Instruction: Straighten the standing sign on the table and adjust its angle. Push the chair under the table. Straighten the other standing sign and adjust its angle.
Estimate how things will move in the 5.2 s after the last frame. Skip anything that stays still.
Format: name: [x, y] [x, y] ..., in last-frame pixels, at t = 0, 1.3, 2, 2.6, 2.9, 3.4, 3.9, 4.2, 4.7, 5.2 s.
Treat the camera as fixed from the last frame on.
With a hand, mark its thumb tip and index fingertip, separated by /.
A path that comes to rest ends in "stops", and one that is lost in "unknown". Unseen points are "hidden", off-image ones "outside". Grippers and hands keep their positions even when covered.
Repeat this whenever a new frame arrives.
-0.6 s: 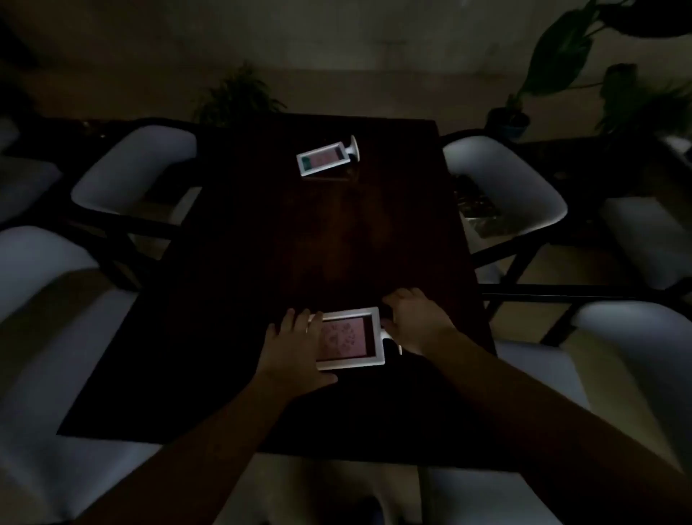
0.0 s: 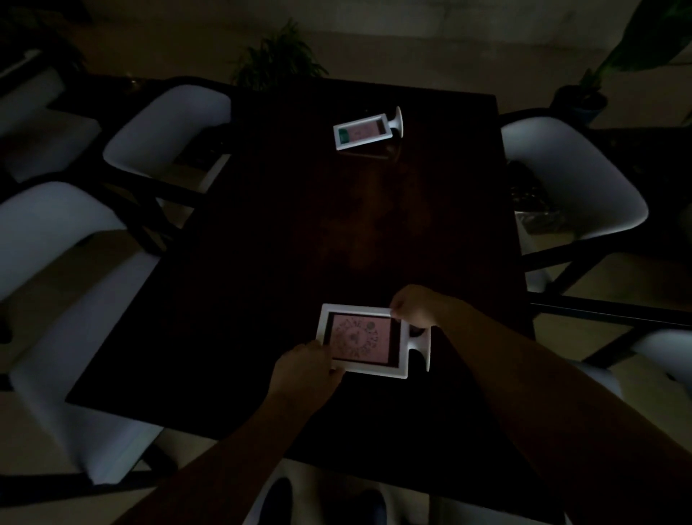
white sign stand with pink card: [365, 340] [333, 300] [330, 311] [335, 317] stops
left hand: [343, 364]/[325, 357] [307, 326]/[307, 314] [332, 366]/[303, 337] outside/[584, 512] outside outside outside outside [691, 43]/[643, 45] [536, 35]/[493, 52]
right hand: [393, 312]/[396, 319] [361, 308]/[352, 302] [373, 321]/[368, 292] outside unknown

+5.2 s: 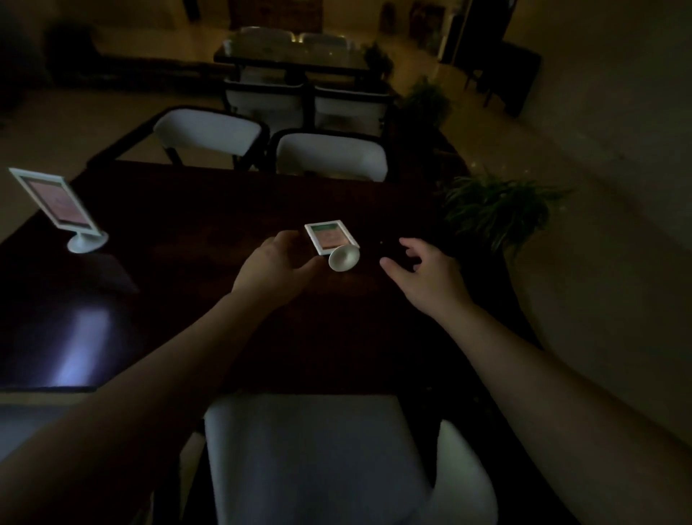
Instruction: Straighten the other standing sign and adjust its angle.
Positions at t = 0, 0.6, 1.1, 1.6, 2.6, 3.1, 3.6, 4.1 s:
white sign stand with green and pink card: [332, 239] [332, 239] [333, 237] [342, 241] [356, 287] [354, 288] [360, 264] [353, 236]
left hand: [327, 258]/[298, 229] [330, 242]/[310, 232] [322, 248]/[316, 253] [324, 256]/[325, 254] [330, 304]/[334, 298] [330, 301]/[327, 295] [337, 276]/[335, 274] [331, 249]/[330, 248]
right hand: [383, 256]/[399, 235] [377, 230]/[381, 227] [355, 243]/[356, 247] [359, 260]/[357, 261] [372, 305]/[374, 303] [372, 309]/[374, 299] [377, 282]/[379, 280] [367, 253]/[370, 253]

